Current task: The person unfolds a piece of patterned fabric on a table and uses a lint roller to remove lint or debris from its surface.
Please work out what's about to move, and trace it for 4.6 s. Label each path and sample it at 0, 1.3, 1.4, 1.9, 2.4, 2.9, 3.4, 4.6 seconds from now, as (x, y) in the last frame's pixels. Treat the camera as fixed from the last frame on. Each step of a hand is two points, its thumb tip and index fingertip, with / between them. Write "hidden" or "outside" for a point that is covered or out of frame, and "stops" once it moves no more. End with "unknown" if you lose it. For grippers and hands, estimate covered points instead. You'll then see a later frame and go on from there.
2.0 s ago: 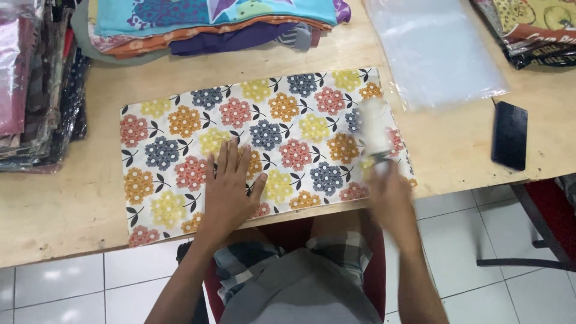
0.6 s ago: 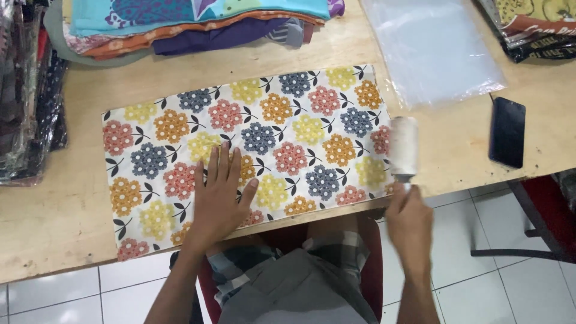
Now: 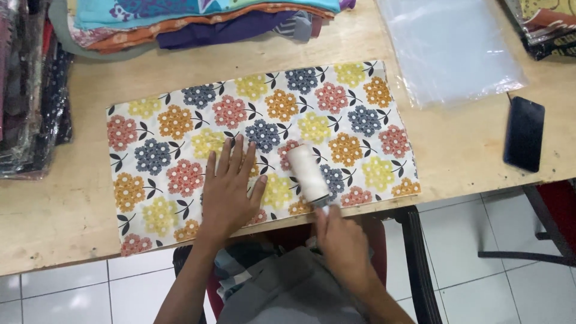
white lint roller: (310, 178) (328, 178) (358, 170) (408, 159) (278, 152) (354, 120) (384, 100) (395, 61)
left hand: (267, 178)/(254, 141) (271, 188)/(256, 149) (271, 187)/(256, 149) (271, 190)/(258, 156) (254, 138)/(243, 107) (257, 141)/(242, 108) (250, 130)/(241, 105) (229, 119)/(216, 89)
right hand: (320, 213)/(329, 217) (338, 210)/(341, 214) (363, 201)/(366, 209) (402, 190)/(406, 203) (286, 181)/(305, 192) (354, 148)/(368, 169) (372, 136)/(382, 153) (385, 93)/(392, 112)

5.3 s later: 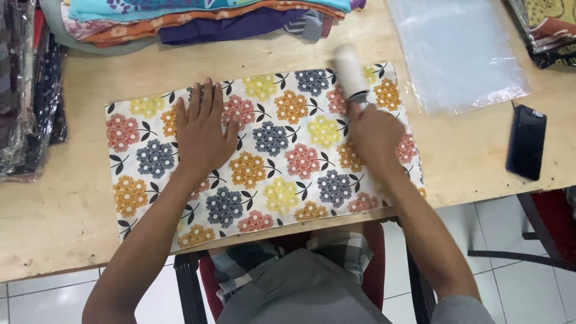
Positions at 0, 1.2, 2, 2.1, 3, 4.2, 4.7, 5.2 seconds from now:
white lint roller: (352, 79) (303, 112) (315, 132) (297, 148) (404, 114) (416, 130) (337, 169) (432, 148)
left hand: (236, 119)/(221, 89) (249, 124)/(220, 89) (249, 122)/(227, 84) (265, 138)/(254, 99) (276, 161)/(263, 118) (289, 188)/(280, 133) (294, 217)/(289, 151) (291, 216)/(288, 151)
right hand: (350, 110)/(361, 130) (308, 141)/(324, 159) (325, 164)/(334, 185) (306, 174)/(322, 193) (397, 145)/(405, 165) (411, 162)/(414, 181) (345, 196)/(355, 215) (429, 175)/(431, 196)

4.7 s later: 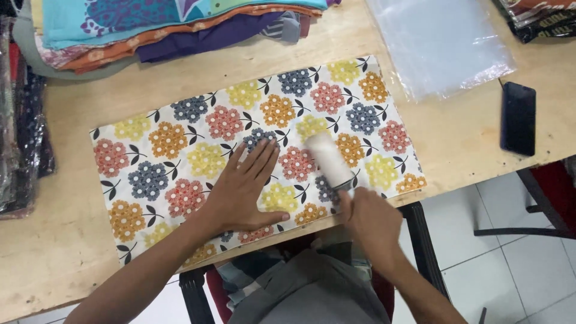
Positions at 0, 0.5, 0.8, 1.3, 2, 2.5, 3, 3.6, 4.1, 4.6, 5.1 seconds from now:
white lint roller: (332, 167) (424, 135) (330, 182) (382, 165) (311, 179) (193, 218) (308, 147) (416, 137) (277, 199) (360, 160) (415, 144)
left hand: (293, 221)/(281, 154) (290, 220)/(280, 155) (291, 219)/(282, 154) (292, 223)/(281, 156) (203, 203)/(185, 168) (159, 228)/(132, 199) (161, 226)/(133, 199) (160, 228)/(133, 201) (191, 205)/(157, 174) (195, 202)/(162, 174) (182, 197)/(153, 175)
right hand: (343, 194)/(355, 211) (424, 162)/(430, 183) (342, 212)/(351, 226) (386, 191)/(392, 214) (322, 216)/(330, 225) (208, 245)/(234, 248) (312, 180)/(327, 196) (413, 162)/(419, 181) (292, 225)/(307, 234) (365, 191)/(376, 210) (405, 175)/(408, 193)

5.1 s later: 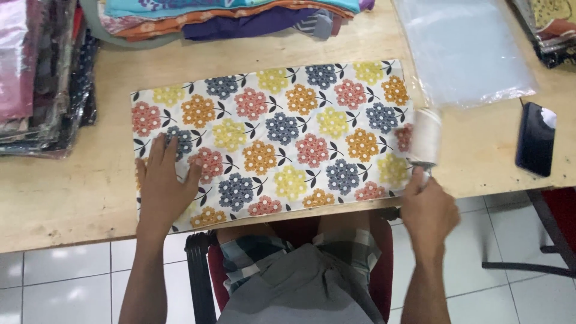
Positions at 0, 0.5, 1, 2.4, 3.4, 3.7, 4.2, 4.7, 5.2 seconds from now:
white lint roller: (426, 143) (205, 111) (279, 84) (261, 131) (342, 114) (288, 145) (377, 116) (411, 119) (326, 162)
left hand: (200, 162)/(177, 139) (181, 105)/(155, 87) (185, 109)/(155, 88) (230, 125)/(193, 93) (228, 123)/(197, 96) (264, 147)/(250, 113) (266, 148)/(251, 113) (243, 136)/(240, 108) (262, 183)/(246, 142)
right hand: (412, 171)/(413, 192) (216, 139)/(233, 155) (280, 113)/(293, 133) (271, 159)/(290, 174) (341, 149)/(349, 169) (295, 172)/(311, 189) (376, 141)/(384, 166) (402, 150)/(405, 172) (332, 187)/(342, 208)

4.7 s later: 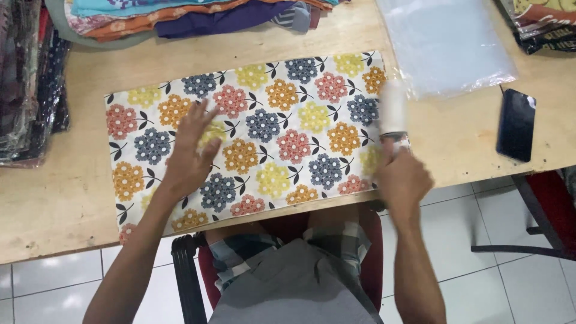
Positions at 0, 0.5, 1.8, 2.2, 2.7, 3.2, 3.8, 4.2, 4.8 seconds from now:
white lint roller: (393, 114) (312, 160) (153, 107) (211, 83) (332, 60) (352, 65) (224, 127) (373, 92) (248, 143)
left hand: (223, 139)/(221, 110) (247, 186)/(230, 144) (158, 130)/(129, 101) (161, 125)/(132, 98) (158, 122)/(133, 99) (128, 120)/(117, 94) (168, 161)/(142, 132) (165, 160)/(142, 132) (149, 184)/(139, 156)
right hand: (386, 145)/(390, 166) (318, 186)/(330, 206) (164, 134)/(187, 145) (216, 112)/(235, 129) (327, 87)/(335, 110) (343, 97)/(350, 115) (231, 158)/(252, 171) (368, 119)/(377, 141) (253, 178)/(270, 192)

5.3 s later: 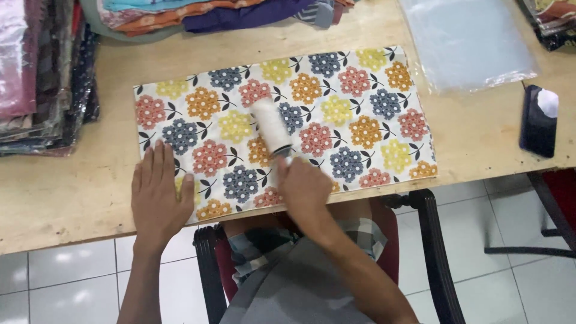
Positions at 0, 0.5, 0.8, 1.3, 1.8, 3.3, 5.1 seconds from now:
white lint roller: (274, 131) (409, 113) (438, 114) (222, 183) (315, 142) (482, 101) (482, 101)
left hand: (191, 178)/(171, 149) (192, 177)/(172, 149) (190, 176)/(173, 149) (182, 183)/(169, 153) (185, 185)/(168, 153) (156, 178)/(138, 153) unknown
right hand: (274, 178)/(291, 181) (403, 137)/(409, 158) (430, 138)/(434, 158) (239, 210)/(255, 217) (319, 166)/(328, 194) (454, 124)/(474, 121) unknown

